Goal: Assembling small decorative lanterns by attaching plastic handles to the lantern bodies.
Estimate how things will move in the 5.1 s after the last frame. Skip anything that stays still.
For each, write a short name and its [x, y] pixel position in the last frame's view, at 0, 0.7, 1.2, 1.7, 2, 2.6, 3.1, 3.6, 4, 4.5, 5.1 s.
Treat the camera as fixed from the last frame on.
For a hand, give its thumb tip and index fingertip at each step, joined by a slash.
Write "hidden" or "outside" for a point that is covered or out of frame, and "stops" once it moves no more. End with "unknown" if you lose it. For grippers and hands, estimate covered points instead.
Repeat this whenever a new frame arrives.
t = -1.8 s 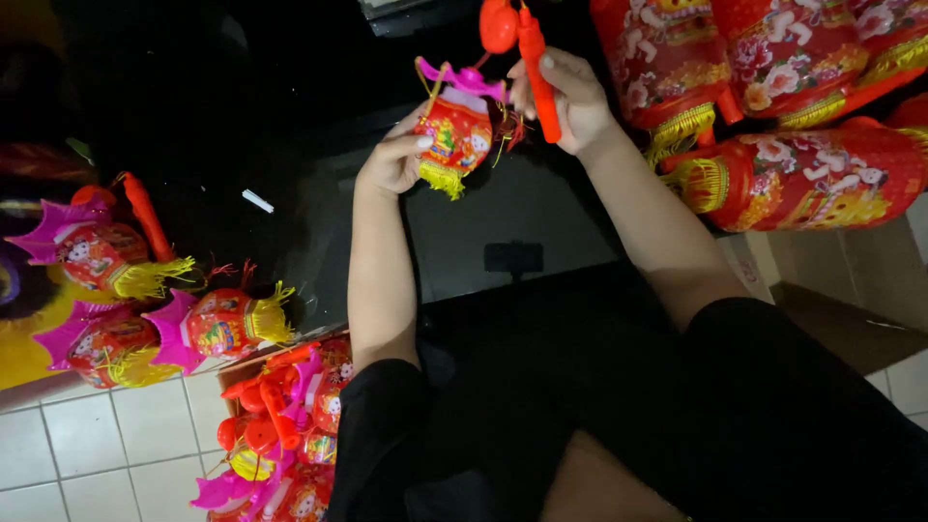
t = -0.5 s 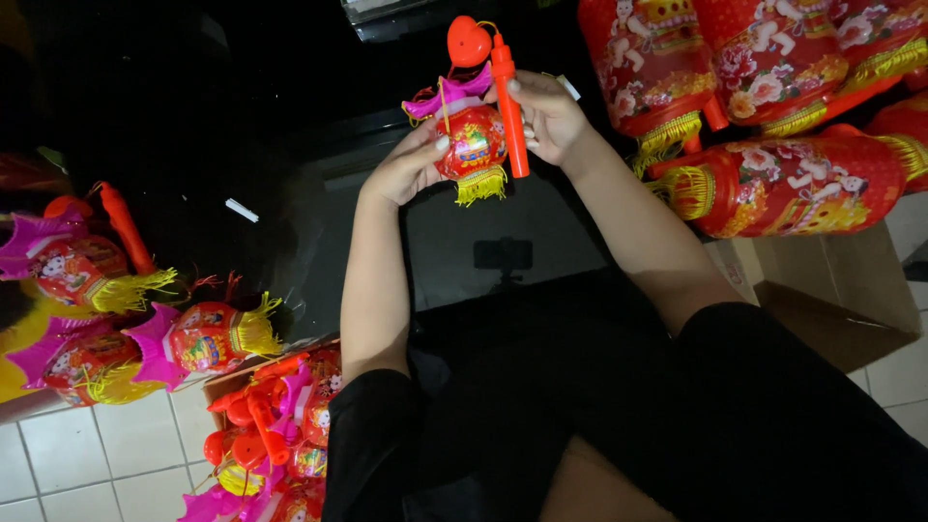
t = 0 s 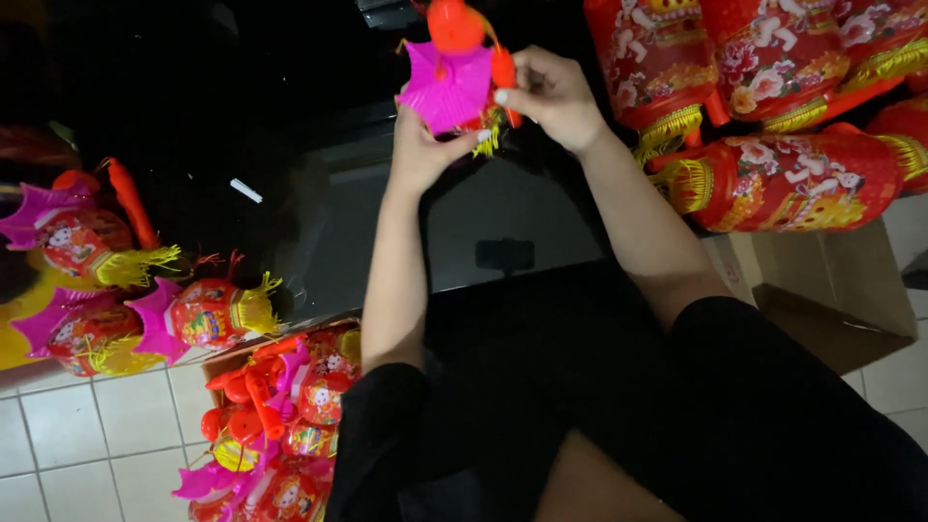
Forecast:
small red lantern with pink roof: [451, 99] [510, 231] [495, 222] [455, 200] [394, 166] [377, 136] stops
red plastic lantern handle: [505, 80] [551, 192] [556, 215] [546, 170] [528, 155] [538, 137] [520, 128] [522, 123] [523, 126] [527, 120] [473, 138]
left hand: [486, 132]/[456, 90] [502, 291]/[489, 259] [508, 261]/[473, 191] [419, 187]/[421, 179] [411, 174]/[355, 162] [516, 100]/[530, 90] [496, 103]/[496, 99] [482, 95]/[485, 93] [477, 97]/[485, 91] [471, 94]/[478, 88] [433, 94]/[446, 92]
right hand: [498, 94]/[511, 94] [571, 255]/[551, 243] [543, 238]/[549, 220] [552, 142]/[516, 161] [526, 137]/[503, 141] [547, 130]/[531, 149] [551, 135]/[554, 161] [558, 137]/[552, 137] [541, 148]/[562, 134] [549, 142]/[562, 124] [462, 145]/[456, 122]

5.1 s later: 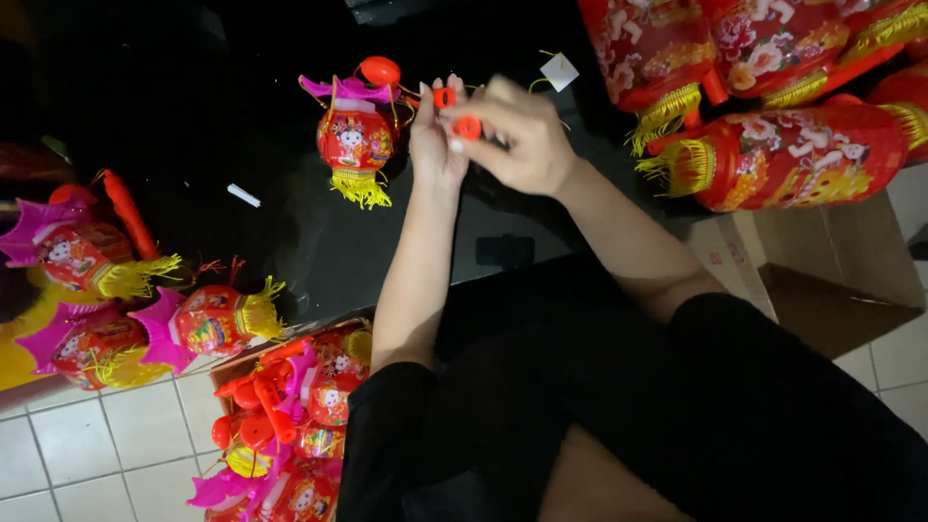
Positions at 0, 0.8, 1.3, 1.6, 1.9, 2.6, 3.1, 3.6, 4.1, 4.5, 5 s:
red plastic lantern handle: [468, 128] [479, 59] [462, 102] [456, 110] [453, 114] [526, 60] [467, 99] [457, 112] [474, 104] stops
blue and white battery: hidden [439, 85] hidden hidden hidden [480, 62] stops
blue and white battery: hidden [445, 127] [447, 130] [454, 116] [463, 108] [498, 76] stops
left hand: [425, 88]/[438, 86] [431, 82]/[443, 73] [419, 91]/[441, 71] [410, 94]/[429, 82] [378, 95]/[404, 77] [441, 82]/[450, 70] [417, 80]/[435, 76] [412, 87]/[421, 79] [428, 85]/[427, 62] [434, 89]/[432, 62] [436, 95]/[430, 70]
right hand: [457, 136]/[450, 112] [449, 68]/[455, 14] [449, 112]/[446, 84] [449, 127]/[450, 102] [455, 138]/[436, 109] [509, 62]/[512, 35] [479, 130]/[484, 128] [480, 130]/[486, 131] [485, 131]/[498, 98] [490, 119]/[488, 148] [503, 105]/[494, 136]

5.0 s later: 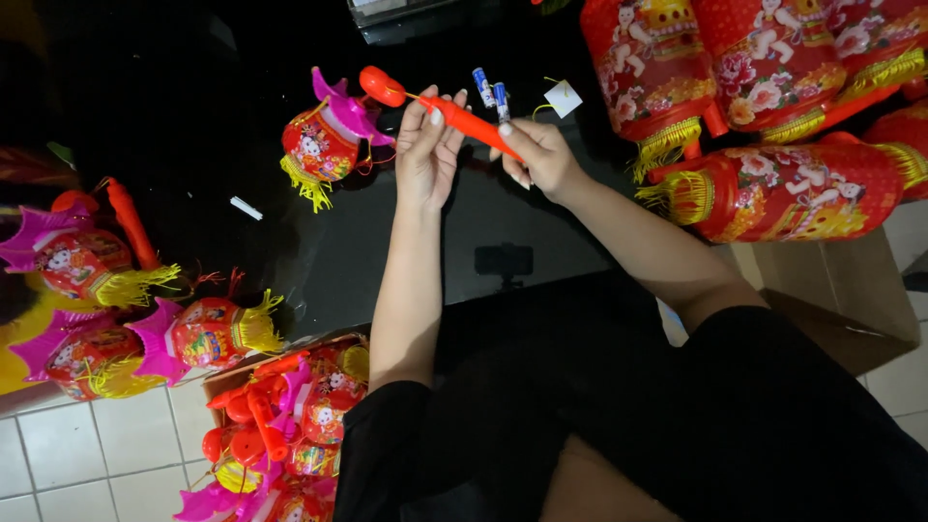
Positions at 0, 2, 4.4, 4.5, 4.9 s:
small red lantern with pink roof: [322, 142] [458, 262] [244, 518] stops
red plastic lantern handle: [474, 126] [518, 174] [261, 467] stops
small red lantern with pink roof: [206, 332] hidden hidden hidden [194, 363]
right hand: [504, 128]/[494, 158] [544, 158]/[535, 142] unknown

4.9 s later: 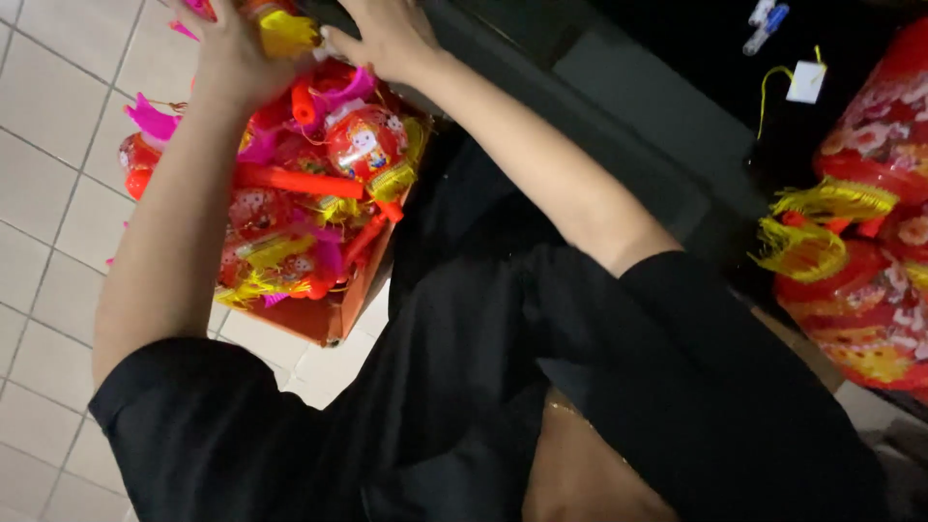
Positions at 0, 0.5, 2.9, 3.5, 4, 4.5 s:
small red lantern with pink roof: [254, 12] outside [774, 106] [817, 40] [836, 35] [804, 64]
left hand: [320, 53]/outside [296, 36]/outside [774, 67]/[788, 57] [768, 44]/[741, 38] [817, 20]/[772, 27] [699, 27]/[707, 26]

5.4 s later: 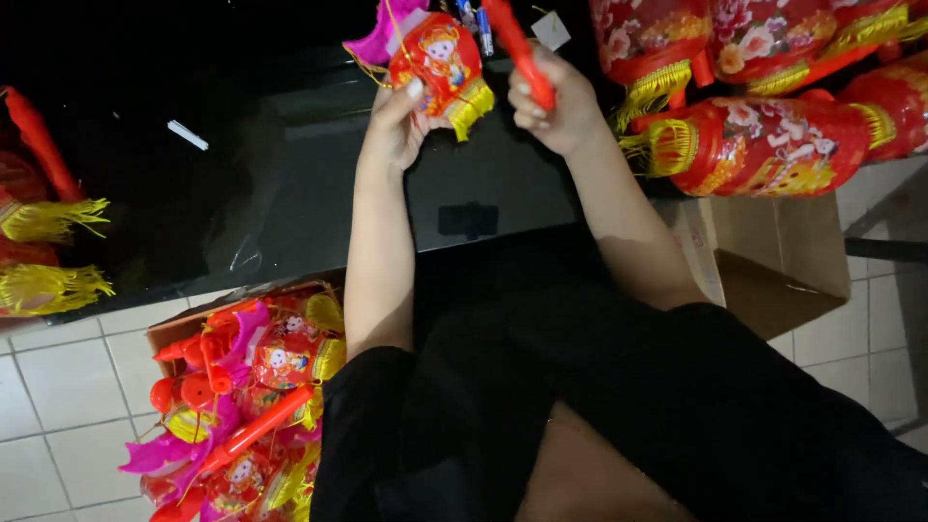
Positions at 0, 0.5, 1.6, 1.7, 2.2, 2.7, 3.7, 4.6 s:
small red lantern with pink roof: [435, 61] [463, 107] [448, 96] [443, 98] [475, 107] [502, 58] [477, 126] [500, 201]
red plastic lantern handle: [519, 54] [526, 78] [520, 89] [521, 91] [531, 75] [570, 59] [527, 118] [564, 179]
left hand: [422, 93]/[430, 59] [448, 135]/[465, 82] [430, 115]/[448, 76] [423, 110]/[444, 76] [444, 105]/[440, 65] [485, 127]/[477, 131] [482, 137]/[465, 113] [498, 234]/[461, 145]
right hand: [533, 59]/[527, 86] [536, 51]/[491, 59] [518, 75]/[497, 81] [518, 76]/[505, 88] [499, 115]/[490, 95] [523, 77]/[536, 36] [522, 111]/[513, 76] [583, 238]/[545, 228]

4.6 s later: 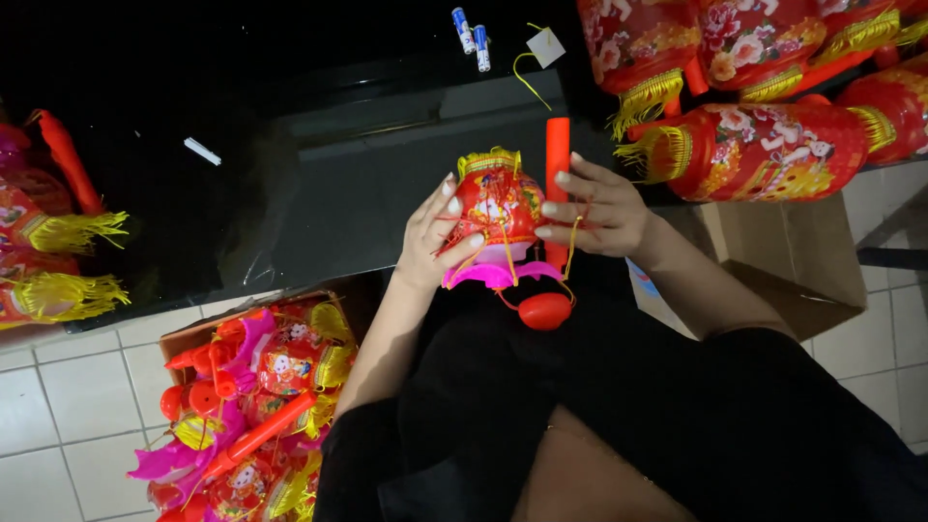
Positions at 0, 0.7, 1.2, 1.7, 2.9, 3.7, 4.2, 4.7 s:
small red lantern with pink roof: [496, 213] [470, 163] [490, 146] [455, 165] [395, 134] [360, 124] stops
red plastic lantern handle: [557, 191] [531, 144] [543, 125] [540, 145] [517, 104] [512, 132] [507, 115] [500, 109]
left hand: [495, 245]/[457, 160] [441, 156]/[461, 155] [450, 169]/[450, 144] [423, 151]/[462, 151] [433, 178]/[366, 120] [503, 104]/[513, 94] [480, 105]/[487, 89] [465, 99]/[476, 83]
right hand: [575, 248]/[540, 239] [535, 119]/[502, 127] [528, 129]/[530, 92] [550, 124]/[513, 126] [520, 137]/[512, 106] [510, 121]/[494, 115] [519, 133]/[523, 107] [535, 133]/[538, 115]

